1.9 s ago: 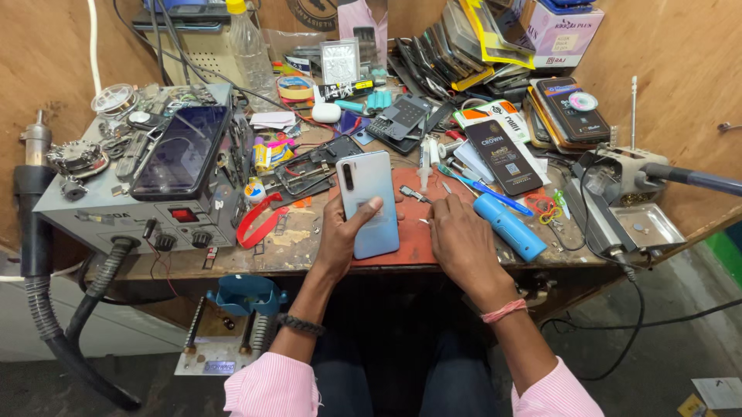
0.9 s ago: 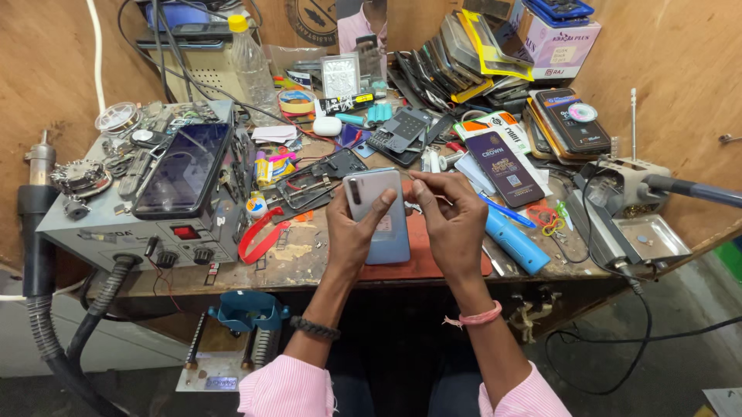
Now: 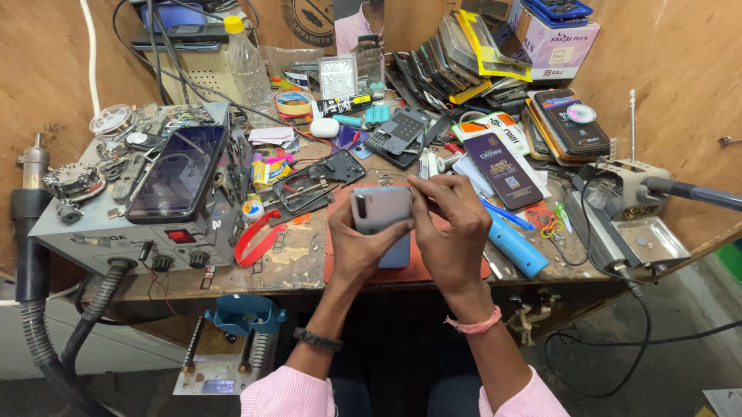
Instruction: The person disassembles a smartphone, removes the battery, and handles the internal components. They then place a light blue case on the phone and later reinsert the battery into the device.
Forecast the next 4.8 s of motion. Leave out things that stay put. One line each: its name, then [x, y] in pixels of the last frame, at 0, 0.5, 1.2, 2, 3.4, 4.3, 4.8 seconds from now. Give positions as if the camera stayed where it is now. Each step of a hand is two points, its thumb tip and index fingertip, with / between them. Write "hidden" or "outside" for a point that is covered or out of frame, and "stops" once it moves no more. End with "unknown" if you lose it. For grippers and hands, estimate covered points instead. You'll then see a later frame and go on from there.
light blue gradient smartphone: [383, 222] [381, 221] [382, 220] [377, 222] [365, 213] stops
small metal blade: hidden hidden hidden hidden [417, 216] [408, 235] [412, 237]
left hand: [412, 219]/[393, 195] [408, 217]/[395, 194] [410, 215]/[390, 196] [407, 216]/[397, 195] [350, 181]/[363, 180] [362, 189]/[362, 183] [383, 196]/[369, 188]
right hand: [413, 191]/[411, 173] [415, 199]/[416, 187] [414, 202]/[415, 188] [405, 199]/[406, 187] [421, 226]/[420, 216] [411, 242]/[413, 231] [417, 243]/[416, 233]

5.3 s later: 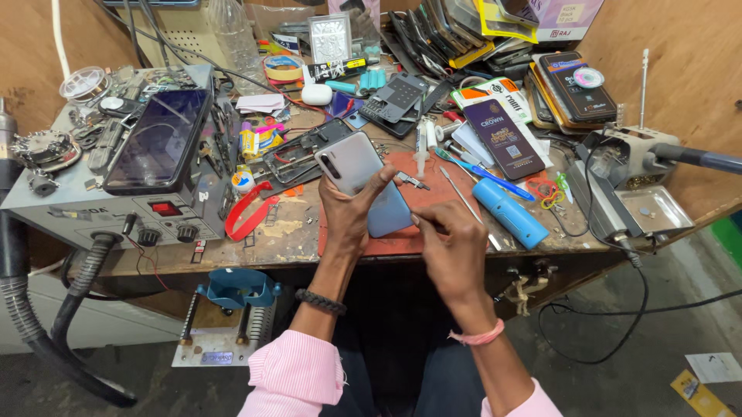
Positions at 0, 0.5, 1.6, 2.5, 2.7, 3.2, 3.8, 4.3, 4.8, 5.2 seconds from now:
light blue gradient smartphone: [364, 184] [363, 183] [369, 184] [377, 177] [378, 176] [375, 178] [375, 188] [401, 195] [401, 193] [383, 200]
small metal blade: [412, 213] hidden hidden hidden hidden hidden [420, 187] hidden hidden hidden
left hand: [392, 170]/[376, 164] [383, 164]/[366, 155] [397, 166]/[390, 167] [404, 165]/[399, 165] [401, 164]/[398, 163] [397, 163]/[396, 162] [353, 167]/[386, 155] [375, 171]/[414, 158] [374, 168]/[408, 161] [358, 191]/[370, 174]
right hand: [416, 215]/[416, 208] [417, 217]/[411, 199] [422, 217]/[420, 207] [421, 218]/[417, 212] [418, 215]/[418, 212] [420, 219]/[420, 209] [431, 196]/[434, 188] [434, 193]/[442, 203] [444, 197]/[445, 192] [487, 180]/[486, 173]

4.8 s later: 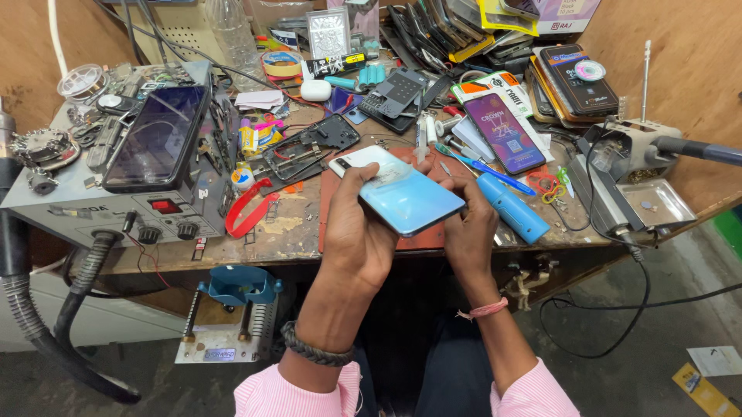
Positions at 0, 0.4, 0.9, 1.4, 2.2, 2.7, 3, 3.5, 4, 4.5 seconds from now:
light blue gradient smartphone: [398, 190] [380, 198] [418, 176] [373, 174] [376, 173] [382, 171] [390, 176] [398, 177] stops
small metal blade: hidden hidden hidden hidden [400, 159] [413, 162] [421, 164] [429, 156] [431, 157] [442, 158]
left hand: [370, 166]/[404, 158] [354, 189]/[367, 172] [396, 190]/[380, 182] [379, 162]/[370, 145] [387, 165]/[371, 137] [399, 171]/[378, 139] [425, 183]/[380, 142] [425, 187]/[373, 141] [427, 189]/[376, 138] [424, 189]/[380, 138]
right hand: [442, 194]/[442, 189] [484, 176]/[483, 170] [482, 113]/[480, 107] [434, 159]/[438, 137] [403, 170]/[408, 156] [416, 171]/[416, 151] [432, 172]/[427, 160] [441, 166]/[438, 154] [440, 172]/[440, 154] [457, 171]/[454, 154]

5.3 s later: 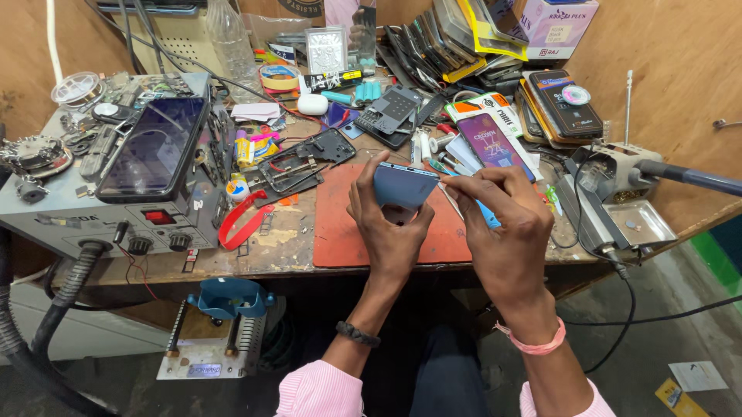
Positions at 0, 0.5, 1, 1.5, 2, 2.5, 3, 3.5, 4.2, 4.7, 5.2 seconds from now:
light blue gradient smartphone: [403, 191] [403, 190] [404, 192] [407, 189] [405, 190] [405, 190] [404, 190] [404, 191] [392, 195] [256, 410] outside
small metal blade: [441, 176] [441, 175] [441, 175] [445, 172] [440, 171] [436, 168] [434, 168] [430, 166] [418, 187] [412, 198] [412, 191]
left hand: [426, 202]/[383, 153] [425, 204]/[383, 152] [425, 203]/[384, 153] [428, 202]/[390, 158] [427, 203]/[385, 155] [427, 203]/[383, 155] [428, 204]/[382, 158] [430, 202]/[380, 159] [423, 203]/[364, 149] [273, 381]/[263, 385] outside
right hand: [452, 192]/[451, 174] [451, 191]/[451, 171] [456, 190]/[453, 170] [460, 186]/[454, 169] [452, 180]/[451, 166] [450, 180]/[446, 166] [450, 181]/[443, 165] [444, 178]/[438, 163] [462, 176]/[461, 163] [421, 204]/[418, 192] [423, 197]/[421, 188]

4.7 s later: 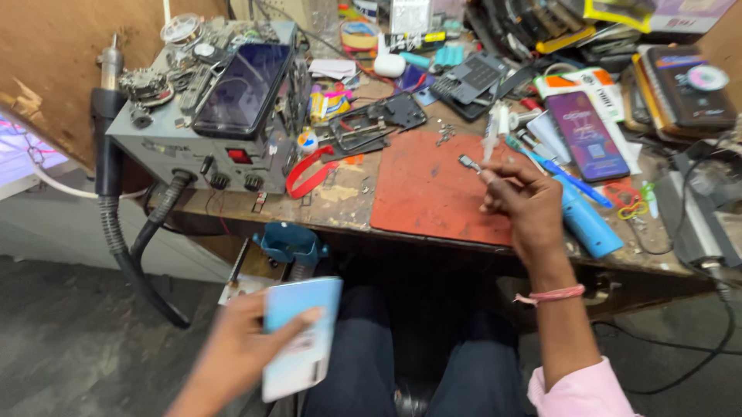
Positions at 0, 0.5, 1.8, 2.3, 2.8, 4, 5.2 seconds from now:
light blue gradient smartphone: [300, 337] [218, 356] hidden hidden [258, 261] [271, 258] [271, 258]
small metal blade: [478, 170] [476, 162] [467, 161] [468, 162] [473, 169] [460, 183] [433, 153]
left hand: [319, 314]/[310, 317] [199, 371]/[215, 365] [287, 257]/[277, 254] [282, 258]/[269, 249] [245, 248]/[240, 240] [450, 181]/[449, 169] [452, 163]/[445, 123]
right hand: [486, 178]/[485, 165] [489, 171]/[489, 161] [489, 170]/[489, 159] [490, 171]/[490, 161] [490, 172]/[491, 162] [468, 190]/[465, 182] [567, 158]/[619, 134]

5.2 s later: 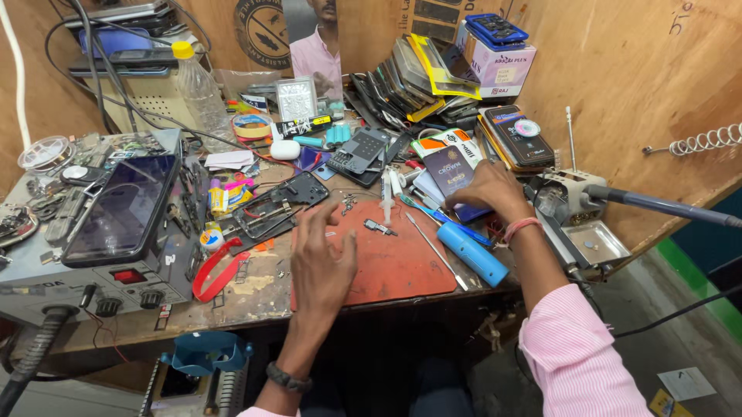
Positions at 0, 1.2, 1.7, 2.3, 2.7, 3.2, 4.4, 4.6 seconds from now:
smartphone with Crown screen protector: [456, 180] [382, 211] [385, 210] [384, 211] [387, 213] [389, 211] [394, 212] [395, 212]
left hand: [349, 236]/[333, 202] [376, 252]/[368, 208] [377, 238]/[373, 204] [394, 245]/[374, 198] [375, 241]/[375, 207] [375, 246]/[374, 202] [397, 267]/[381, 206] [398, 270]/[382, 208]
right hand: [449, 206]/[481, 178] [409, 205]/[384, 202] [416, 210]/[391, 201] [412, 210]/[390, 200] [418, 211]/[393, 201] [419, 210]/[394, 200] [428, 212]/[401, 202] [428, 213]/[404, 202]

